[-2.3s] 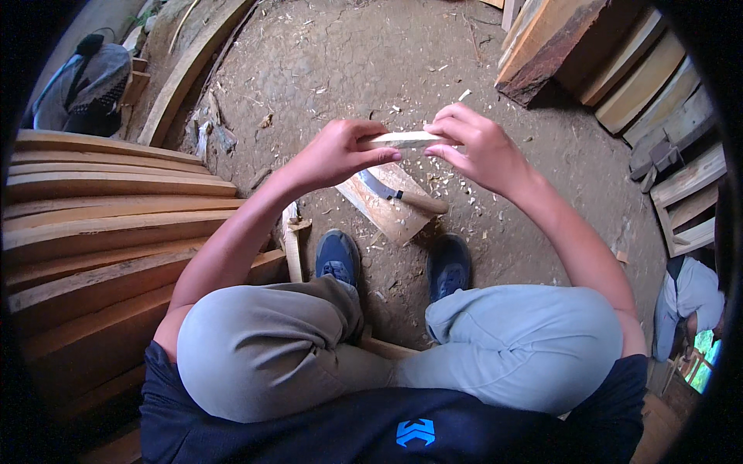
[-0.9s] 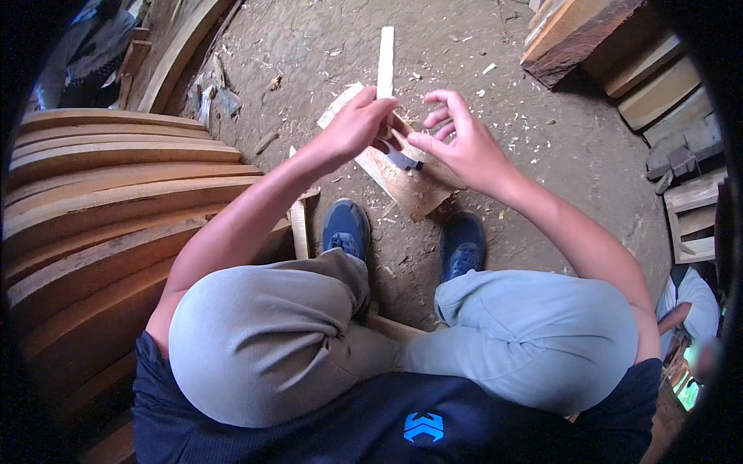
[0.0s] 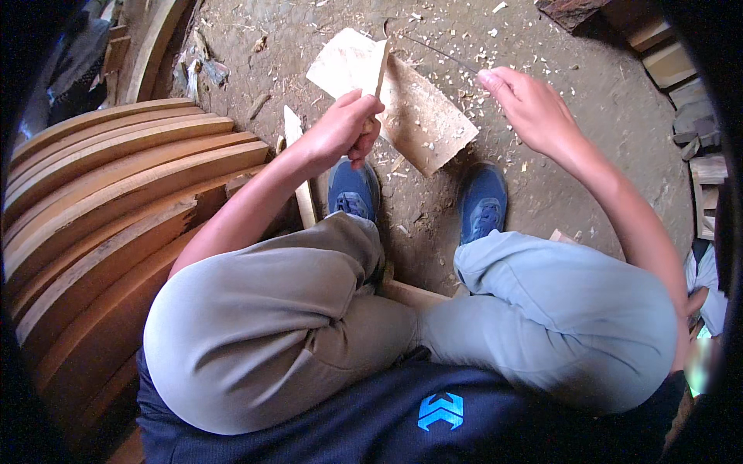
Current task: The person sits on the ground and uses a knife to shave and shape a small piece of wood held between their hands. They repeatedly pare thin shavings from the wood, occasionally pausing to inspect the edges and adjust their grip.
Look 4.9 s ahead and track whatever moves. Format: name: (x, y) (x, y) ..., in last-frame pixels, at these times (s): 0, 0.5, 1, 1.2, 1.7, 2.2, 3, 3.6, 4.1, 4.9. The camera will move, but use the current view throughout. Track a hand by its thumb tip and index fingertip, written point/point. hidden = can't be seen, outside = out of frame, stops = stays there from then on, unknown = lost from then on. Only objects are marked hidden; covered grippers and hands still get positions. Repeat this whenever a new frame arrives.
small pale wooden stick: (375, 84) (383, 90) (381, 91) (381, 91) (381, 92) (390, 91) (374, 94) (377, 90) (376, 94) (376, 88)
curved knife with wooden handle: (474, 72) (447, 112) (439, 108) (440, 109) (440, 111) (429, 89) (442, 116) (441, 107) (445, 109) (440, 102)
left hand: (379, 102)/(378, 113) (400, 107)/(403, 126) (401, 107)/(402, 122) (398, 108)/(401, 123) (396, 106)/(400, 122) (404, 106)/(405, 115) (400, 102)/(395, 132) (395, 97)/(392, 127) (401, 99)/(400, 141) (393, 89)/(396, 122)
right hand: (485, 84)/(498, 83) (456, 113)/(472, 132) (449, 112)/(464, 129) (451, 111)/(464, 128) (447, 116)/(464, 131) (434, 95)/(451, 109) (450, 119)/(462, 132) (447, 117)/(469, 124) (452, 112)/(471, 124) (448, 111)/(469, 117)

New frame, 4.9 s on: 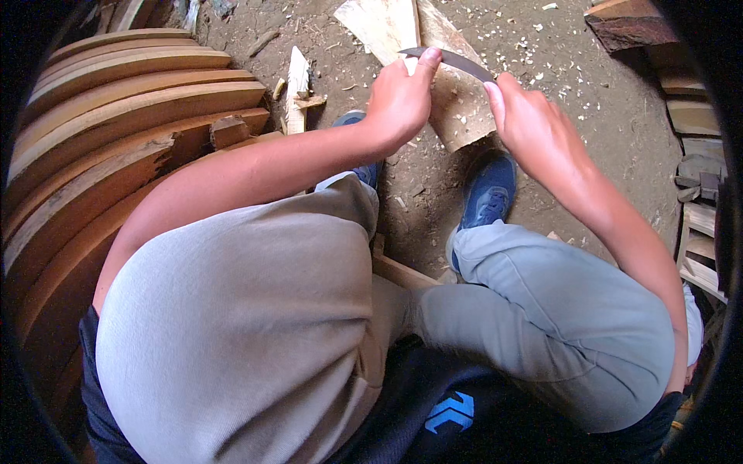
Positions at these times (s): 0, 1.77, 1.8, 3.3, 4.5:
curved knife with wooden handle: (485, 77) (491, 75) (491, 74) (484, 57) (492, 72)
left hand: (431, 50)/(422, 86) (440, 50)/(430, 95) (440, 49)/(430, 94) (426, 42)/(426, 87) (441, 52)/(441, 80)
right hand: (492, 88)/(508, 100) (501, 84)/(516, 94) (501, 85)/(516, 94) (489, 71)/(509, 79) (500, 81)/(514, 91)

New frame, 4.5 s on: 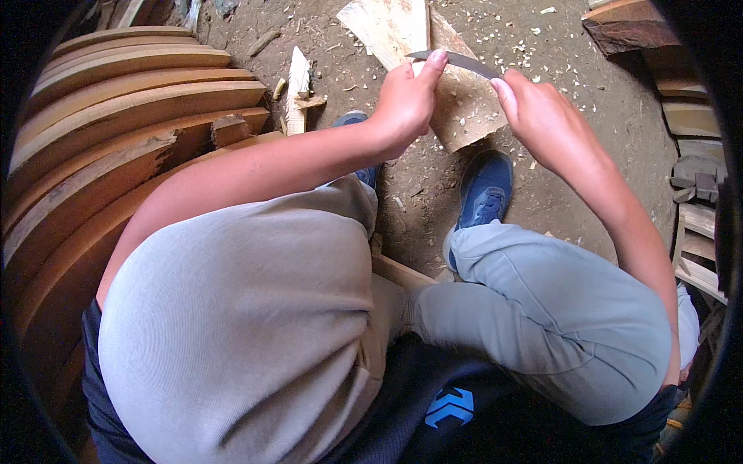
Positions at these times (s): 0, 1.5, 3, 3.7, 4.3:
small pale wooden stick: (420, 46) (422, 43) (424, 55) (430, 68) (415, 68)
curved knife with wooden handle: (491, 74) (498, 61) (492, 87) (490, 100) (486, 98)
left hand: (442, 54)/(441, 82) (433, 53)/(440, 74) (428, 64)/(441, 102) (466, 85)/(452, 107) (439, 84)/(425, 112)
right hand: (499, 83)/(512, 93) (506, 68)/(517, 86) (503, 92)/(513, 114) (501, 104)/(510, 126) (490, 106)/(508, 121)

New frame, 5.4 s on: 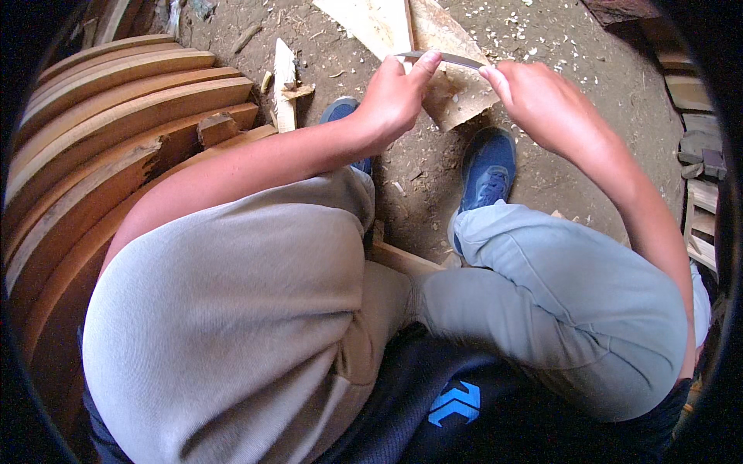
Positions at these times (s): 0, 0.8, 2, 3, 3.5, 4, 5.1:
small pale wooden stick: (402, 44) (403, 38) (398, 31) (428, 40) (439, 43) (429, 49) (450, 52)
curved knife with wooden handle: (479, 66) (484, 58) (478, 35) (532, 22) (526, 22) (515, 33) (526, 40)
left hand: (436, 50)/(420, 89) (438, 45)/(430, 79) (425, 24)/(427, 58) (430, 57)/(429, 82) (448, 73)/(440, 89) (442, 69)/(432, 75) (461, 60)/(460, 57)
right hand: (488, 70)/(508, 88) (490, 65)/(516, 78) (485, 44)/(511, 57) (536, 28)/(544, 59) (532, 26)/(541, 60) (520, 39)/(533, 71) (506, 35)/(496, 49)

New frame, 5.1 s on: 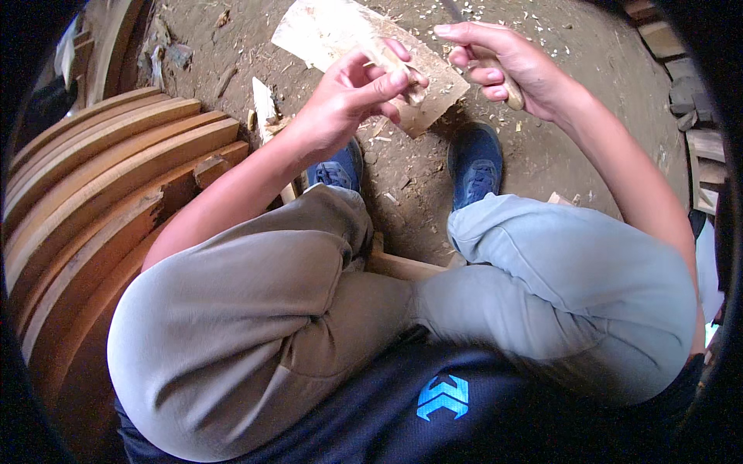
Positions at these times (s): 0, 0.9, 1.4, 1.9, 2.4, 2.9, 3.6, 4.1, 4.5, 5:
small pale wooden stick: (392, 64) (364, 33) (400, 127) (364, 128) (363, 134) (367, 132) (371, 141) (370, 139) (376, 143) (383, 149)
curved knife with wooden handle: (467, 29) (495, 18) (479, 35) (457, 63) (451, 80) (442, 62) (458, 76) (451, 70) (459, 80) (462, 83)
left hand: (402, 69)/(406, 65) (365, 58)/(381, 45) (433, 109)/(434, 128) (384, 94)/(388, 114) (395, 84)/(393, 112) (394, 89)/(393, 116) (403, 90)/(399, 113) (396, 88)/(400, 112) (401, 89)/(404, 113) (405, 91)/(405, 115)
right hand: (444, 30)/(441, 46) (468, 60)/(490, 39) (466, 80)/(483, 55) (462, 66)/(487, 80) (453, 80)/(482, 101) (444, 67)/(472, 83) (464, 81)/(494, 100) (459, 75)/(488, 89) (466, 80)/(497, 99) (469, 85)/(501, 107)

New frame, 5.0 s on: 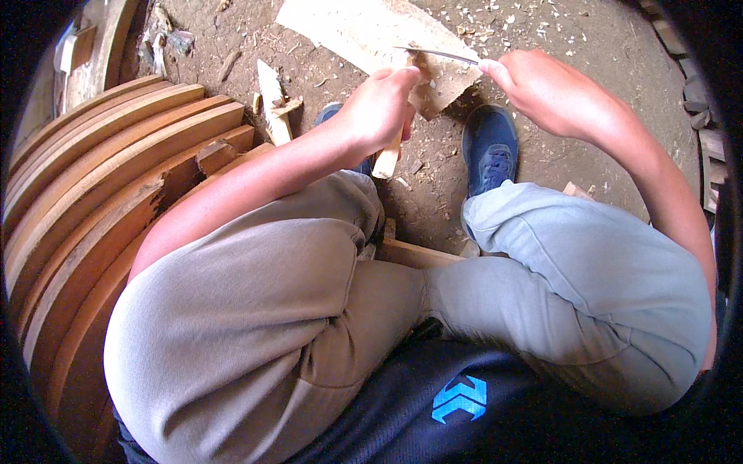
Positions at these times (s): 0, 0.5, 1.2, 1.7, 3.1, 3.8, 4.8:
small pale wooden stick: (396, 130) (412, 136) (400, 140) (414, 148) (395, 73) (390, 68) (387, 72)
curved knife with wooden handle: (478, 63) (474, 57) (481, 65) (477, 62) (469, 69) stops
left hand: (419, 70)/(418, 95) (419, 69)/(423, 109) (414, 71)/(419, 104) (423, 80)/(416, 103) (407, 81)/(397, 104) (396, 77)/(384, 107) (393, 79)/(385, 102)
right hand: (486, 65)/(519, 90) (479, 66)/(511, 84) (484, 66)/(519, 88) (479, 67)/(514, 88) (478, 66)/(485, 66) stops

